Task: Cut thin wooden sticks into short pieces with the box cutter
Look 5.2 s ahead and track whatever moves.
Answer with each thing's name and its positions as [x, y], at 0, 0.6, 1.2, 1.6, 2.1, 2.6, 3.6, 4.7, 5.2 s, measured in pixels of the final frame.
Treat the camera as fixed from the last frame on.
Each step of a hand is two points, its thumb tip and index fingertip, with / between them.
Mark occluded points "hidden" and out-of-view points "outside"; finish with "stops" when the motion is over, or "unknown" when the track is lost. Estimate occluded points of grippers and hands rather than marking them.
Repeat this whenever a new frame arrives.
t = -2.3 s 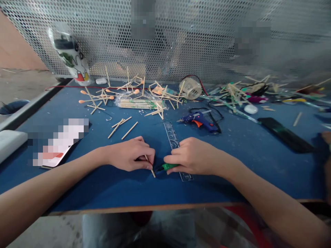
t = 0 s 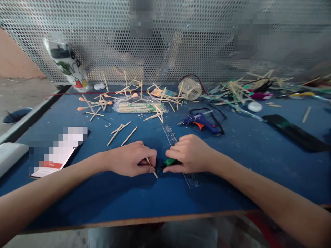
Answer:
green box cutter: [171, 161] [170, 162] [168, 166] [166, 167] [168, 165] [167, 167] [171, 158] [174, 159] [174, 155]
right hand: [164, 172]/[174, 159] [163, 170]/[173, 159] [164, 170]/[172, 160] [163, 172]/[169, 160] [164, 174]/[171, 161] [162, 173]/[171, 161] [161, 161]/[168, 164] [162, 160]/[167, 164] [161, 160]/[165, 164]

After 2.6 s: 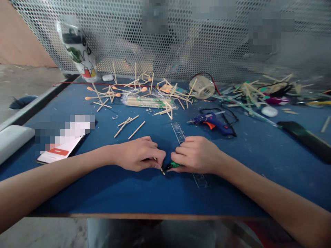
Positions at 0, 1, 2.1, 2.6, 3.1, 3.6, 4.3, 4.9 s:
green box cutter: [176, 164] [181, 155] [184, 156] [184, 152] [188, 148] [186, 152] [187, 152] [184, 151]
right hand: [171, 169]/[180, 158] [171, 156]/[177, 160] [172, 155]/[175, 161] [171, 155]/[174, 160] [176, 149]/[181, 157] [171, 153]/[177, 159] [171, 154]/[175, 158] [169, 155]/[172, 159]

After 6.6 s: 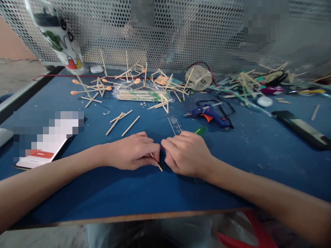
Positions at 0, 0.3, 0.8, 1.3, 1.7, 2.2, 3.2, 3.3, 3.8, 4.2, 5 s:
right hand: [167, 150]/[168, 153] [168, 151]/[165, 151] [167, 150]/[154, 128] [169, 147]/[158, 123] [168, 150]/[152, 128] [163, 150]/[147, 129] [167, 148]/[148, 127] [167, 147]/[149, 125] [169, 146]/[150, 126] [169, 148]/[152, 130] [166, 152]/[160, 151]

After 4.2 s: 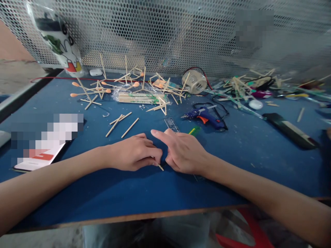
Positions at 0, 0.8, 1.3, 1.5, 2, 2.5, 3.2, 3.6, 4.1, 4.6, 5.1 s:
green box cutter: [182, 144] [182, 143] [184, 144] [186, 143] [263, 137] [314, 204] [188, 102] [201, 110] [187, 122] [183, 120] [189, 107]
thin wooden stick: [158, 163] [158, 163] [159, 163] [158, 163] [159, 161] [144, 198] [152, 128] [144, 124] [151, 124] stops
left hand: [156, 162]/[156, 166] [157, 162]/[156, 166] [157, 161]/[156, 166] [158, 163]/[157, 166] [157, 161]/[154, 163] [138, 204]/[143, 196] [152, 131]/[149, 128] [146, 122]/[141, 124] [151, 121]/[150, 123] [147, 120]/[146, 124] [150, 115]/[150, 119]
right hand: [168, 149]/[152, 131] [165, 153]/[159, 152] [168, 151]/[161, 148] [171, 143]/[165, 139] outside/[233, 103] [284, 199]/[260, 166] [172, 115]/[177, 109] [186, 116]/[189, 111] [173, 125]/[174, 126] [171, 125]/[171, 121] [181, 109]/[180, 99]

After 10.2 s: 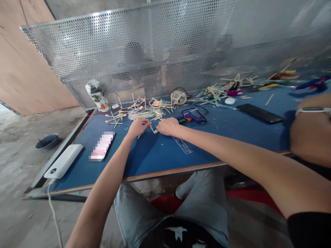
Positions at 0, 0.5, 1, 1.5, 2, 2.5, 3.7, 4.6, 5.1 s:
green box cutter: [166, 127] [166, 128] [171, 131] [176, 135] [175, 137] [177, 141] [180, 142] [178, 143] [182, 145]
thin wooden stick: [152, 128] [152, 127] [160, 142] [158, 144] stops
left hand: [151, 124]/[149, 125] [153, 125]/[152, 125] [164, 140]/[159, 141] [160, 143]/[157, 145] [160, 144]/[159, 146] stops
right hand: [159, 132]/[160, 127] [160, 132]/[160, 127] [161, 133]/[168, 134] [167, 144]/[169, 142] [166, 145]/[168, 145] [171, 143]/[167, 146] [167, 148]/[169, 148] [166, 149]/[170, 150] [167, 150]/[172, 151]

